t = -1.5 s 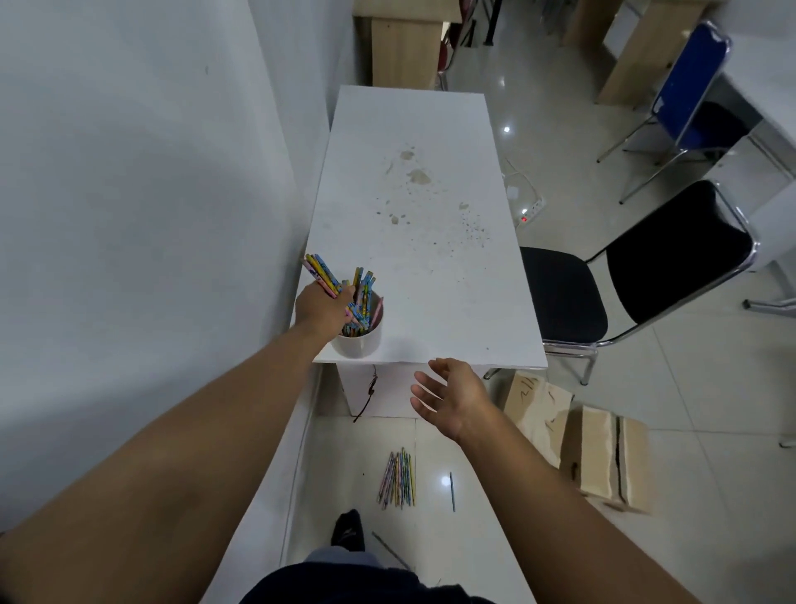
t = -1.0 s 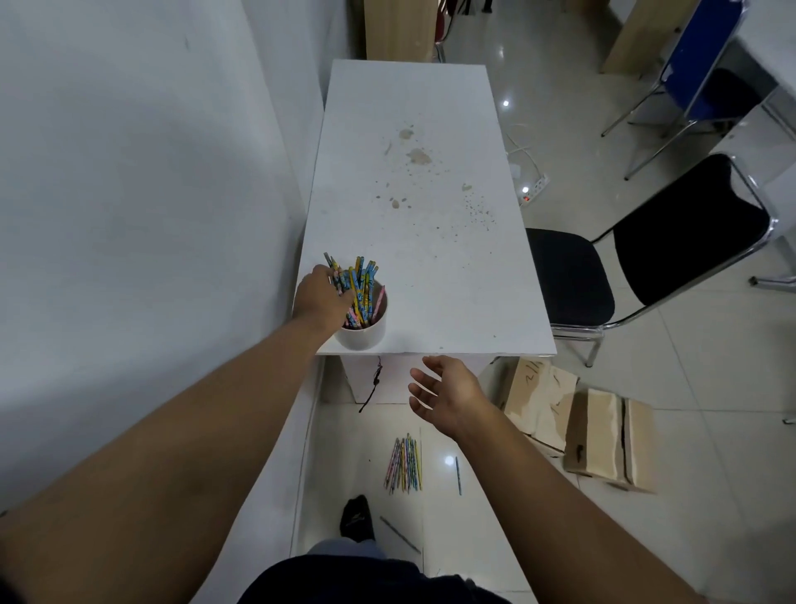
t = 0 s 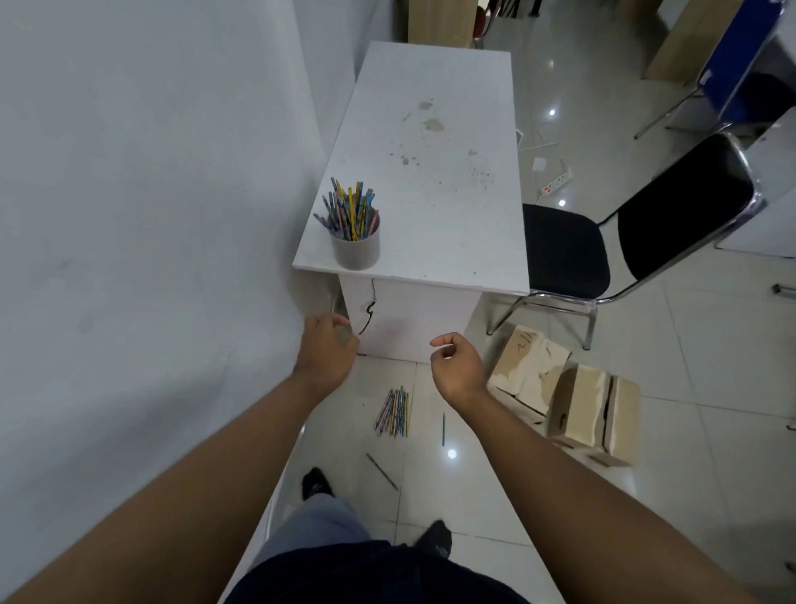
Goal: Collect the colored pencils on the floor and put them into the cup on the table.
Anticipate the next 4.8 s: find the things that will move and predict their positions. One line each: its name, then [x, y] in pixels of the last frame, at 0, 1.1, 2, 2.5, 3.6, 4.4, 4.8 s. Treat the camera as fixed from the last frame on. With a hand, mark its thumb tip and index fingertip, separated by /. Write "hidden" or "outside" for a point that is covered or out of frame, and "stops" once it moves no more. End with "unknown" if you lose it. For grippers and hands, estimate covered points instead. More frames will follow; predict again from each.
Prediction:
blue patterned pencil: [382, 471] [382, 471] [389, 481] [383, 407] hidden hidden hidden
left hand: [355, 337]/[346, 325] [355, 422]/[355, 412] [383, 468]/[381, 460] [381, 408]/[379, 407] [388, 415]/[380, 406] [377, 410]/[375, 411] [383, 403]/[382, 412]
right hand: [443, 356]/[432, 348] [416, 430]/[413, 421] [423, 417]/[422, 414] [439, 413]/[445, 407] [396, 417]/[407, 416] [400, 419]/[405, 418] [409, 416]/[411, 414]

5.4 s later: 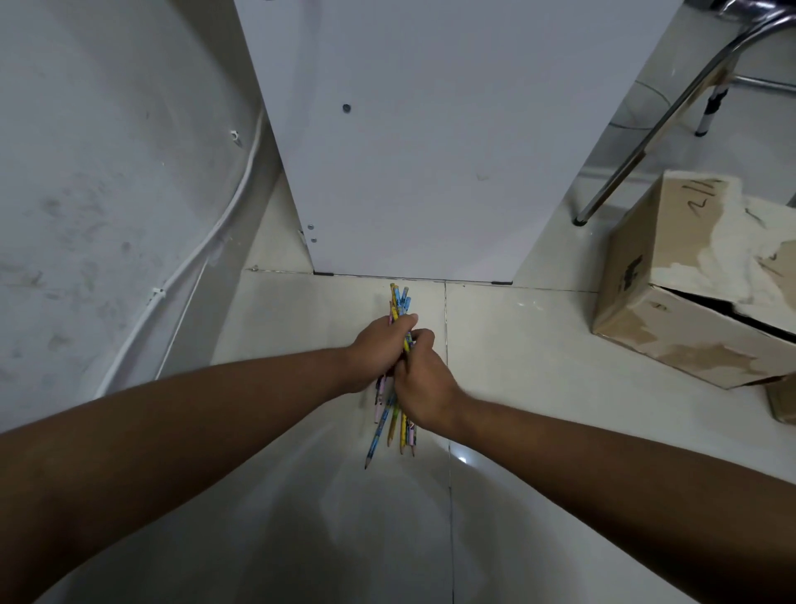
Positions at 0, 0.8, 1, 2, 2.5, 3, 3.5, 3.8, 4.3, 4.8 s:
large bunch of colored pencils: [399, 336] [386, 281] [390, 269] hidden hidden hidden hidden hidden hidden hidden
left hand: [414, 314]/[417, 338] [386, 244]/[384, 264] [402, 254]/[401, 281] unknown
right hand: [404, 364]/[408, 347] [432, 307]/[412, 313] [441, 285]/[394, 301] unknown

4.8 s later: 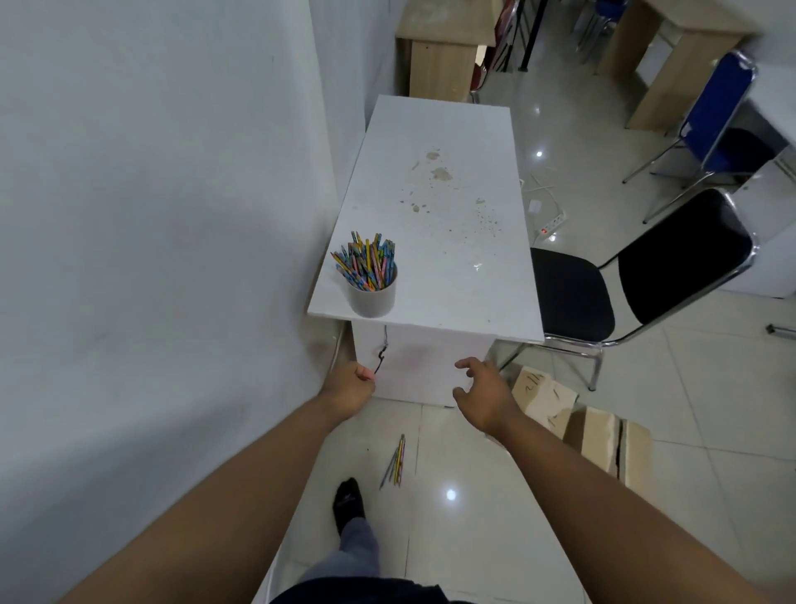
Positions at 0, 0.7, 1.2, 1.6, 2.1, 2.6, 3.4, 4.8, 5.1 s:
small bunch of colored pencils: [396, 462] [396, 462] [396, 462] [396, 462] [396, 462] [396, 462] [409, 454] [405, 442] [403, 443]
left hand: [369, 385]/[375, 385] [363, 426]/[367, 422] [347, 439]/[351, 436] [356, 461]/[359, 458] [378, 472]/[379, 471] [389, 453]/[385, 450] [395, 456]/[390, 448] [377, 432]/[384, 434] [391, 440]/[400, 441]
right hand: [458, 388]/[457, 365] [460, 449]/[464, 427] [422, 469]/[429, 456] [412, 477]/[416, 467] [407, 466]/[409, 459] [406, 445]/[412, 446] [410, 443]/[413, 449] [409, 444]/[412, 444] [401, 431]/[399, 443]

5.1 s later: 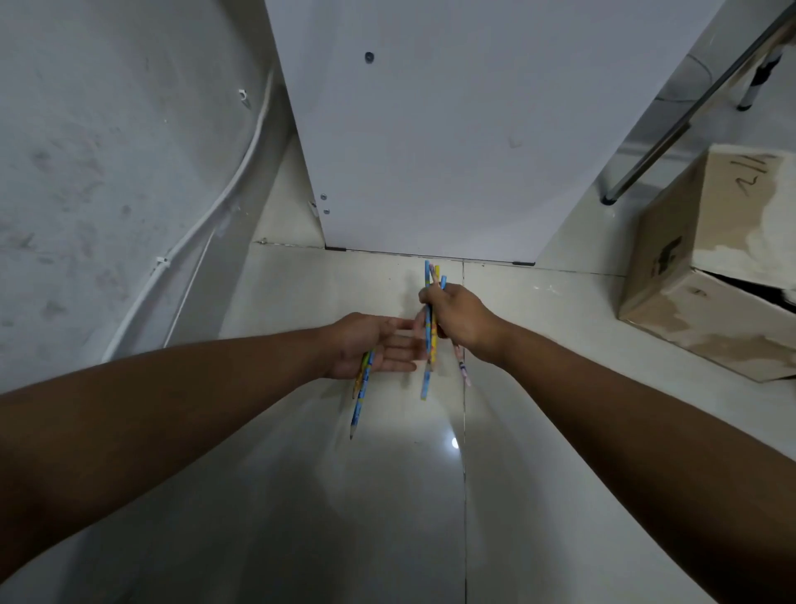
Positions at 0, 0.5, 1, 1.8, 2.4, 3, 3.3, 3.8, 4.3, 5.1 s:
small bunch of colored pencils: [432, 330] [397, 343] [393, 351] [369, 254] outside hidden hidden hidden hidden hidden
left hand: [399, 327]/[421, 331] [408, 308]/[423, 326] [414, 268]/[424, 317] [324, 184]/[347, 228] outside unknown
right hand: [426, 298]/[421, 328] [411, 293]/[400, 307] [423, 276]/[407, 276] [442, 282]/[396, 280] [584, 131]/[507, 104] unknown

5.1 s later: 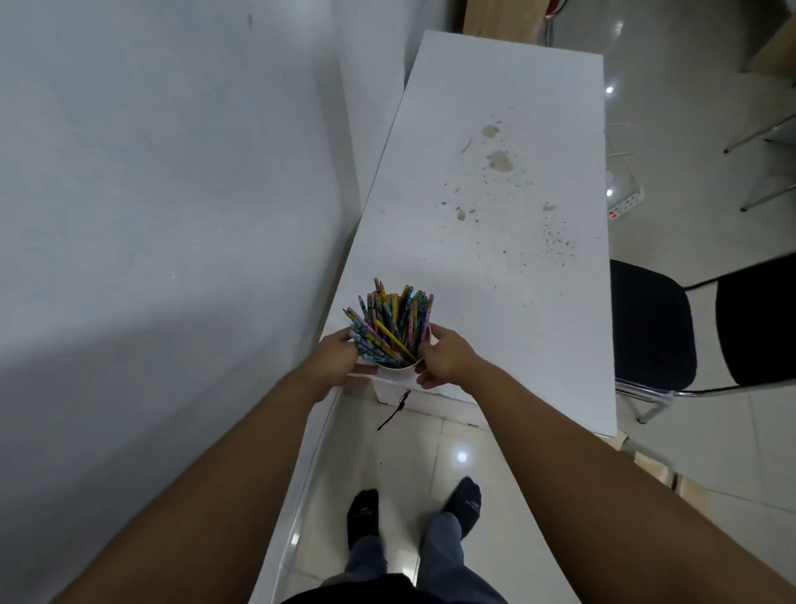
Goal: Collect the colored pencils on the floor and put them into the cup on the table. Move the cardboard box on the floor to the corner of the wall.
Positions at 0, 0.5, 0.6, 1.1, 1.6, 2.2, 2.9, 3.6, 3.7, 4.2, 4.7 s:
white pencil cup: [396, 361] [404, 353] [403, 353] [404, 346] stops
left hand: [363, 350]/[375, 345] [387, 354]/[384, 315] [385, 360]/[381, 317] [381, 372]/[361, 344] [403, 437]/[391, 422] [525, 555]/[507, 525] outside/[626, 596] [689, 514]/[667, 499] [682, 501]/[658, 489] [652, 483]/[641, 472] [584, 447]/[573, 432]
right hand: [421, 339]/[421, 329] [423, 340]/[421, 339] [426, 336]/[422, 331] [430, 361]/[447, 341] [487, 460]/[496, 437] [660, 595]/[656, 559] outside outside outside [737, 493]/[726, 480] [631, 454]/[645, 446]

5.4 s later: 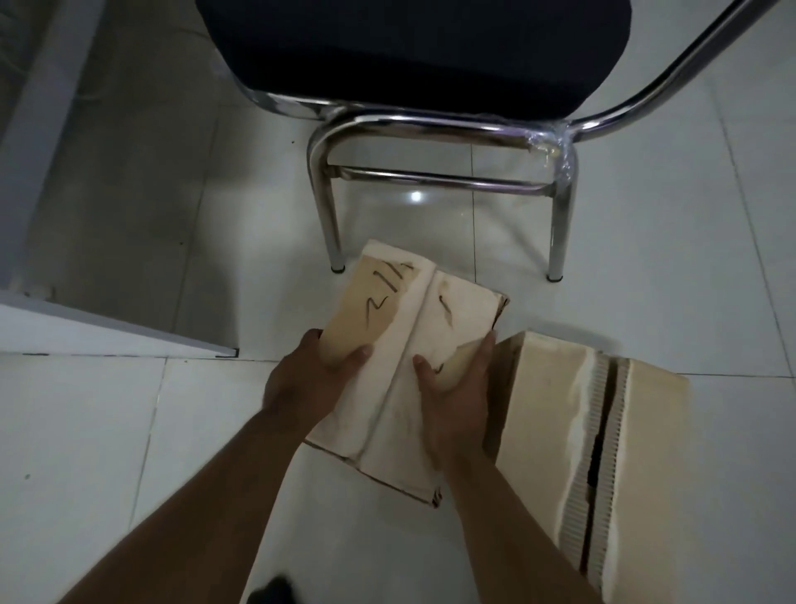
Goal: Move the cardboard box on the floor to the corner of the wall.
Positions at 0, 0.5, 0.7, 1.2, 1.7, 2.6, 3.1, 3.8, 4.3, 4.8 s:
torn cardboard box with marker writing: [400, 367] [428, 348] [471, 329] hidden hidden hidden hidden hidden hidden outside
left hand: [368, 344]/[330, 339] [362, 330]/[309, 329] [346, 287]/[262, 301] unknown
right hand: [417, 354]/[499, 329] [459, 320]/[590, 247] [533, 272]/[758, 141] unknown

